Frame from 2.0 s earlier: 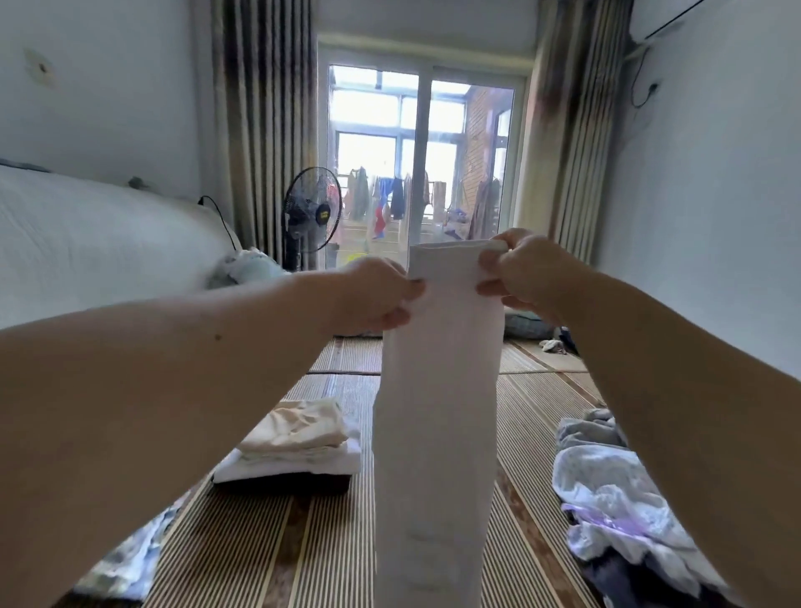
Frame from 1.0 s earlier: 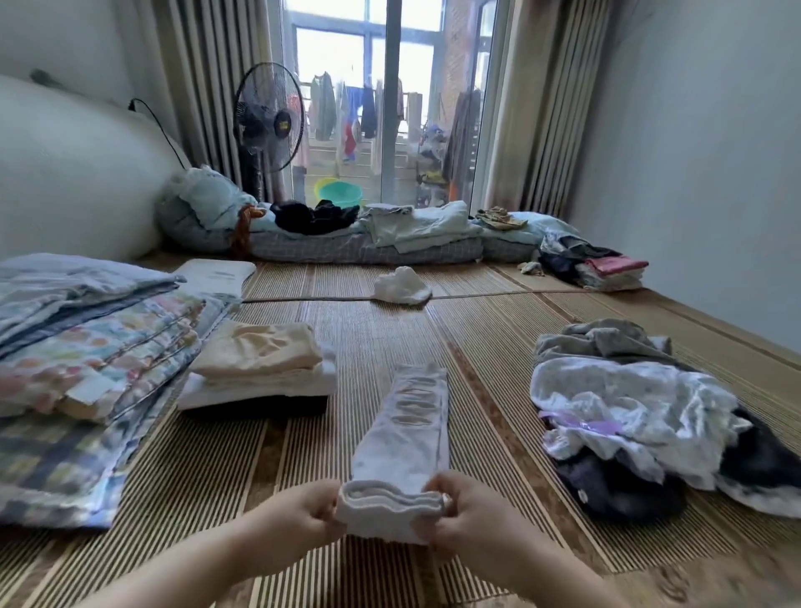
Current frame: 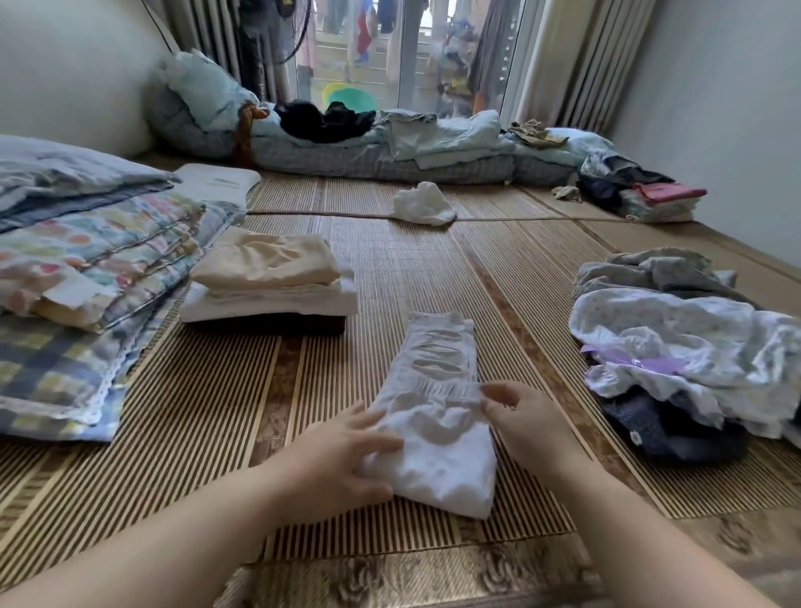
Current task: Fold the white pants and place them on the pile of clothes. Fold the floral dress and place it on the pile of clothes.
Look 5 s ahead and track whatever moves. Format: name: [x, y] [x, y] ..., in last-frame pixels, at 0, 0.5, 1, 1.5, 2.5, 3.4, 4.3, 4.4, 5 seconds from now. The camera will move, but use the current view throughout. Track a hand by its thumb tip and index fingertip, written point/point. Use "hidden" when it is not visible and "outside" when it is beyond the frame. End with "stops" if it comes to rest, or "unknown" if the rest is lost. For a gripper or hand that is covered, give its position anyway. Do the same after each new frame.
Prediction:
white pants: [436, 420] [429, 416] [389, 447] [396, 428] [370, 461] [376, 391] [268, 254] stops
left hand: [392, 489]/[411, 426] [379, 457]/[396, 451] [340, 559]/[406, 464] [369, 419]/[362, 393] [329, 449]/[278, 397] [323, 413]/[349, 349] [235, 249]/[230, 232] [249, 248]/[230, 222] [553, 424]/[554, 355]
right hand: [477, 397]/[471, 382] [446, 522]/[437, 453] [436, 448]/[422, 461] [417, 363]/[434, 374] [385, 444]/[418, 403] [413, 408]/[401, 358] [290, 254]/[304, 241] [293, 250]/[307, 219] [576, 396]/[584, 349]

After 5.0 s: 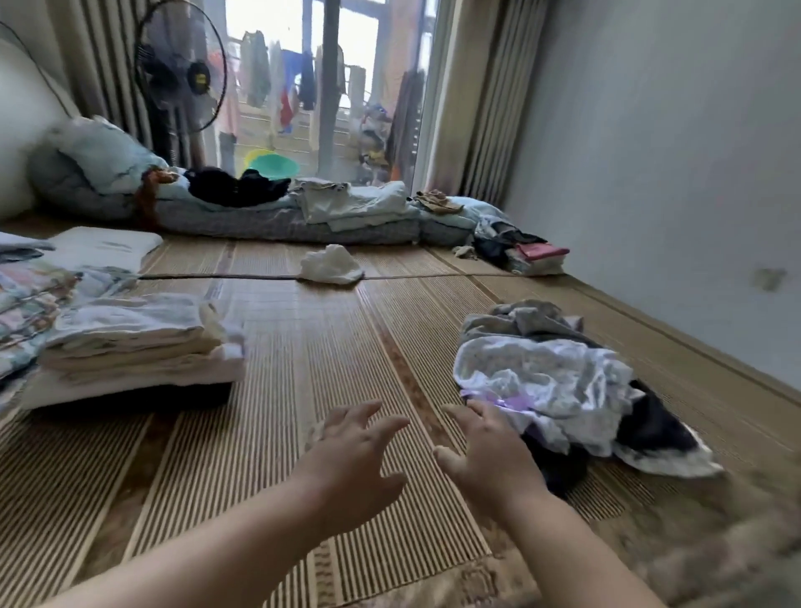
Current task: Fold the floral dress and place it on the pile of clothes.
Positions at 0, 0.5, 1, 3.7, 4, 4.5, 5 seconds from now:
floral dress with purple bow: [544, 386] [544, 386] [544, 386] [263, 314] [286, 347] [323, 353] [337, 415]
dark navy garment: [559, 466] [504, 468] [502, 411] [465, 421] stops
left hand: [408, 472]/[411, 405] [508, 498]/[505, 441] [515, 389]/[521, 394] [264, 137]/[273, 148] [279, 168]/[297, 176] [136, 164]/[153, 173] [290, 247]/[277, 214]
right hand: [431, 442]/[440, 397] [529, 488]/[524, 462] [526, 440]/[539, 414] [495, 414]/[511, 395] [324, 342]/[345, 302] [339, 173]/[336, 205] [238, 204]/[244, 191]

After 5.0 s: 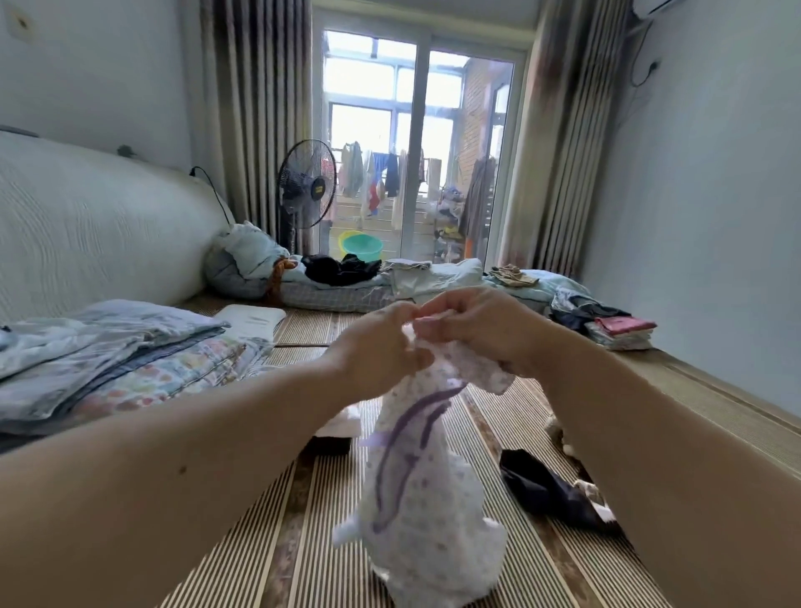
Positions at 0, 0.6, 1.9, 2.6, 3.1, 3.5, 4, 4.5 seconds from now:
floral dress with purple bow: [425, 476] [377, 461] [402, 402] [403, 383] [413, 464] [407, 488] [408, 495] [412, 497]
left hand: [437, 352]/[426, 330] [362, 327]/[380, 329] [314, 235]/[327, 211] [300, 212]/[318, 212] [362, 337]/[369, 340] [360, 411]/[364, 416] [350, 521]/[350, 526] [361, 512]/[368, 473]
right hand: [415, 331]/[414, 321] [419, 418]/[418, 434] [501, 254]/[515, 249] [545, 202]/[534, 200] [479, 341]/[479, 341] [470, 419]/[468, 418] [474, 534]/[466, 522] [395, 508]/[435, 481]

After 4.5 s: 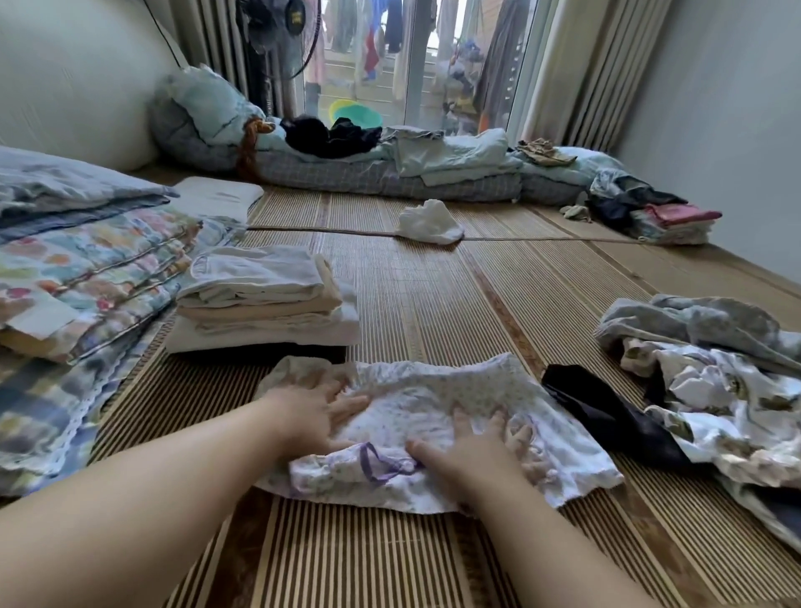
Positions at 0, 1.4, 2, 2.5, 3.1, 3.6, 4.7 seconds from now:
floral dress with purple bow: [432, 426] [430, 497] [432, 495] [430, 504] [438, 575] [444, 563] [449, 548]
left hand: [362, 443]/[370, 391] [325, 604]/[358, 569] [334, 515]/[343, 547] [335, 523]/[345, 544] outside outside [394, 595]/[396, 579]
right hand: [409, 440]/[459, 401] [473, 595]/[457, 597] outside/[422, 536] outside outside outside [532, 586]/outside

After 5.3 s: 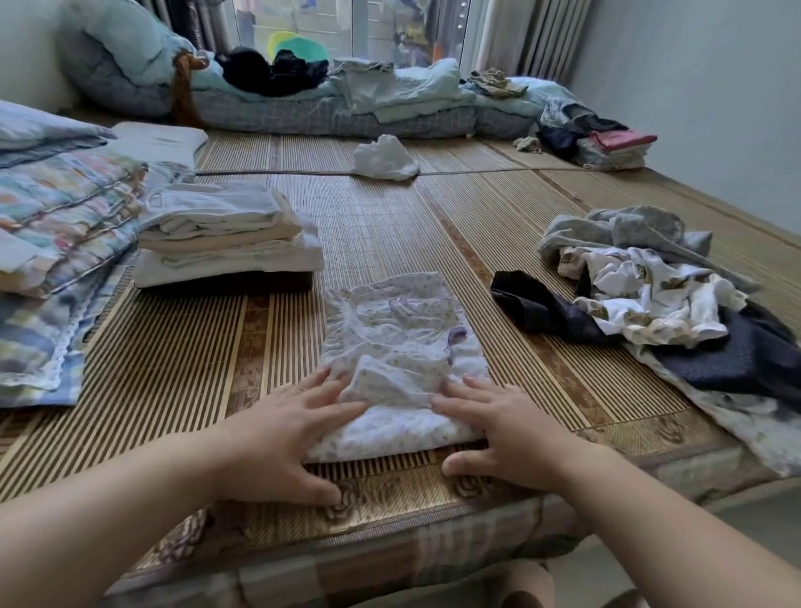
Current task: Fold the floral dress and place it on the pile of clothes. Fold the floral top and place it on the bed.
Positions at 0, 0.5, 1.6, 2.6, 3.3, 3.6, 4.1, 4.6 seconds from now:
floral dress with purple bow: [398, 366] [405, 369] [424, 403] [386, 304] [260, 233] [259, 236] [220, 212] [220, 212]
dark navy garment: [544, 308] [544, 308] [544, 308] [544, 308] [544, 308] [544, 308] [544, 308] [571, 311]
left hand: [345, 492]/[380, 398] [327, 402]/[320, 427] [358, 358]/[330, 299] [285, 301]/[280, 221] [164, 210]/[171, 174] [158, 197]/[157, 174] [399, 262]/[401, 194] [566, 346]/[572, 298]
right hand: [438, 462]/[423, 389] [480, 416]/[496, 422] [443, 367]/[453, 361] [414, 277]/[417, 202] [265, 186]/[259, 154] [268, 186]/[270, 165] [402, 254]/[416, 194] [610, 336]/[607, 290]

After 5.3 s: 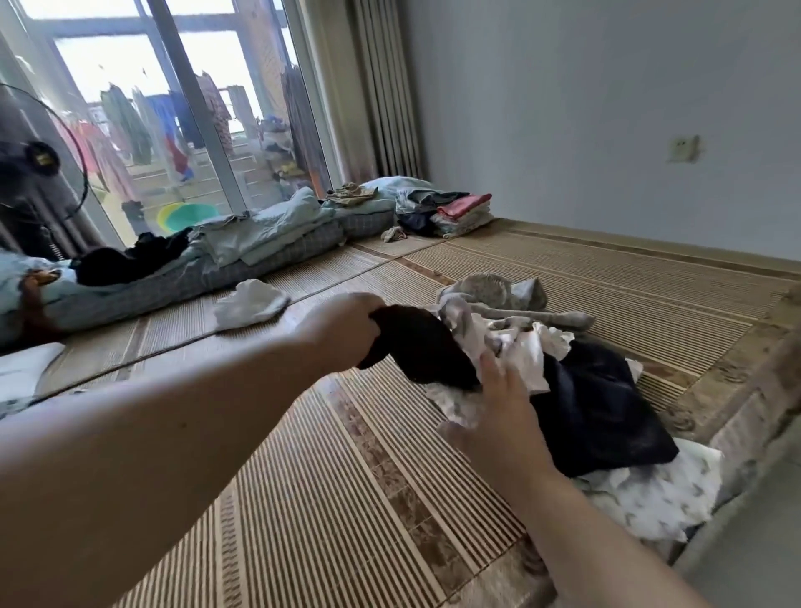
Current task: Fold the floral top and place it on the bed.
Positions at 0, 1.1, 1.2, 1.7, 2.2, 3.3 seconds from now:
dark navy garment: [425, 347] [471, 460] [463, 453] [453, 446] [451, 473] [451, 473]
teddy bear print T-shirt: [488, 336] [488, 336] [435, 351] [416, 341] [346, 304] outside
left hand: [372, 324]/[385, 328] [440, 407]/[451, 405] [420, 365]/[417, 343] [391, 314]/[395, 322] [312, 159]/[311, 171] unknown
right hand: [438, 419]/[482, 344] [482, 432]/[479, 418] [488, 423]/[489, 414] [472, 416]/[478, 405] [444, 399]/[472, 359] [41, 138]/[43, 99]

